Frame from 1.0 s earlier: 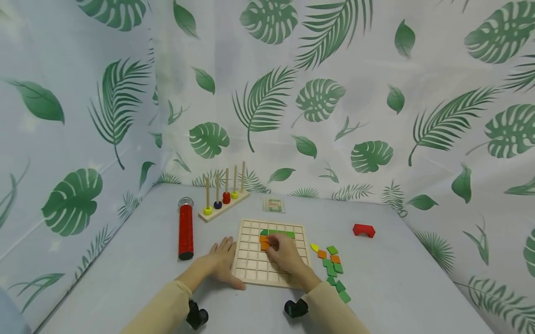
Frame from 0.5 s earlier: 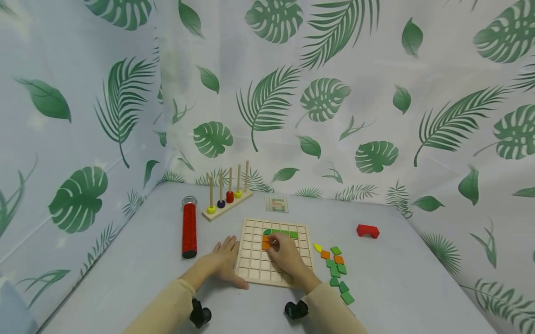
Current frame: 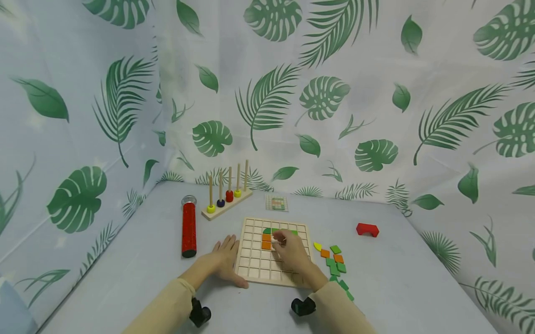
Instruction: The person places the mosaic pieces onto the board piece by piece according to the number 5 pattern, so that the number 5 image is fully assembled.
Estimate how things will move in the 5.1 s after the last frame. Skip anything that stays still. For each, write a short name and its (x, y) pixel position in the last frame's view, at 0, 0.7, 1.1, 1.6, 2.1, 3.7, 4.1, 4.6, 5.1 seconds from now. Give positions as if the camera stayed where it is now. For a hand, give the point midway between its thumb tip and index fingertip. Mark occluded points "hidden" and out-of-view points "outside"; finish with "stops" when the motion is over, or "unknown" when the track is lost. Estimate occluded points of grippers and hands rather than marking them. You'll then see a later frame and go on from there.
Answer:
orange square tile: (339, 258) (339, 258) (339, 258) (339, 258) (338, 257) (283, 250) (276, 247) stops
right hand: (282, 238) (336, 242) (351, 250) (353, 254) (348, 253) (293, 248) (286, 244) stops

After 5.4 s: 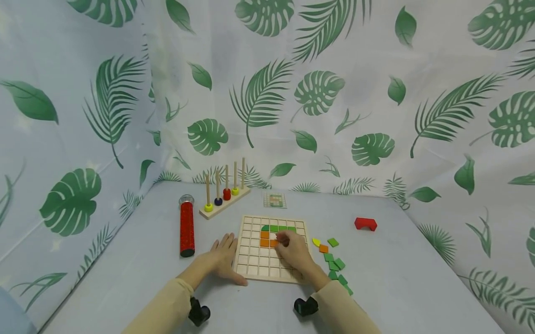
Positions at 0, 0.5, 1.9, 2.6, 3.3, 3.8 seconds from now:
orange square tile: (324, 249) hidden (326, 240) (298, 240) (284, 244) (284, 244)
right hand: (285, 239) (311, 236) (335, 237) (306, 238) (292, 241) (291, 241)

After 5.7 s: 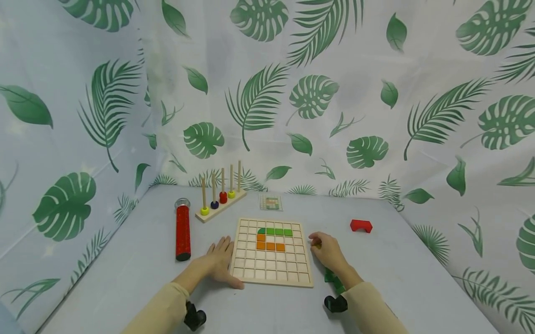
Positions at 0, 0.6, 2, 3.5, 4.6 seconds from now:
yellow quarter-circle tile: (313, 243) (321, 246) (305, 240) (290, 248) (290, 248)
right hand: (319, 242) (324, 242) (312, 237) (304, 236) (334, 246)

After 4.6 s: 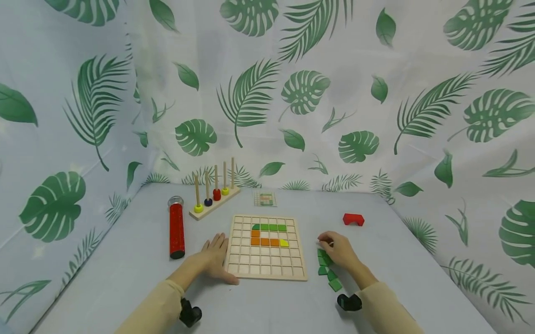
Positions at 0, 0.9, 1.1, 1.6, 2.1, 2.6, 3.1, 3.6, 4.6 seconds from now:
green square tile: hidden (330, 258) (330, 257) (330, 251) (315, 251) (292, 249) (284, 250) stops
right hand: (327, 240) (336, 255) (337, 255) (338, 249) (322, 247) (300, 246) (292, 248) (292, 248) (324, 240)

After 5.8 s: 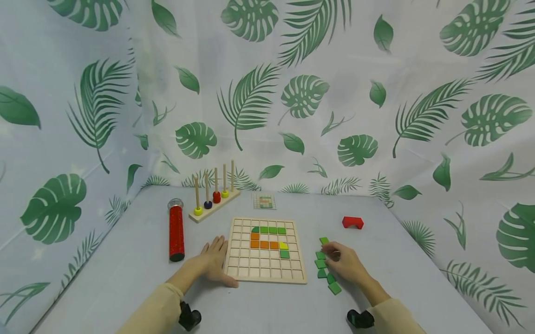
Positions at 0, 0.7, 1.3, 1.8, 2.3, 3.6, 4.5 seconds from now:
green square tile: (321, 255) (320, 252) (313, 251) (293, 258) (285, 263) stops
right hand: (332, 253) (330, 249) (322, 248) (302, 256) (295, 260) (322, 245) (323, 265)

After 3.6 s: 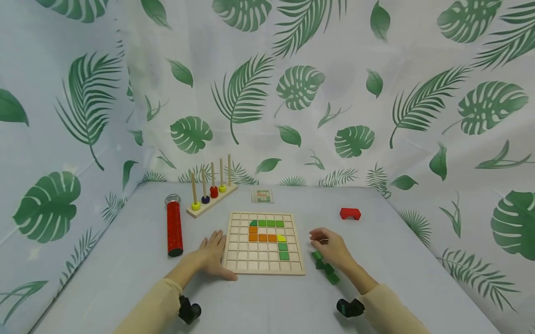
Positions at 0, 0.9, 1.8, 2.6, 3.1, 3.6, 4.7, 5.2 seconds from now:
dark green quarter-circle tile: (319, 265) hidden (319, 262) (310, 254) (287, 262) stops
right hand: (320, 237) (321, 257) (323, 260) (316, 251) (293, 260) (290, 262) (319, 242) (317, 249)

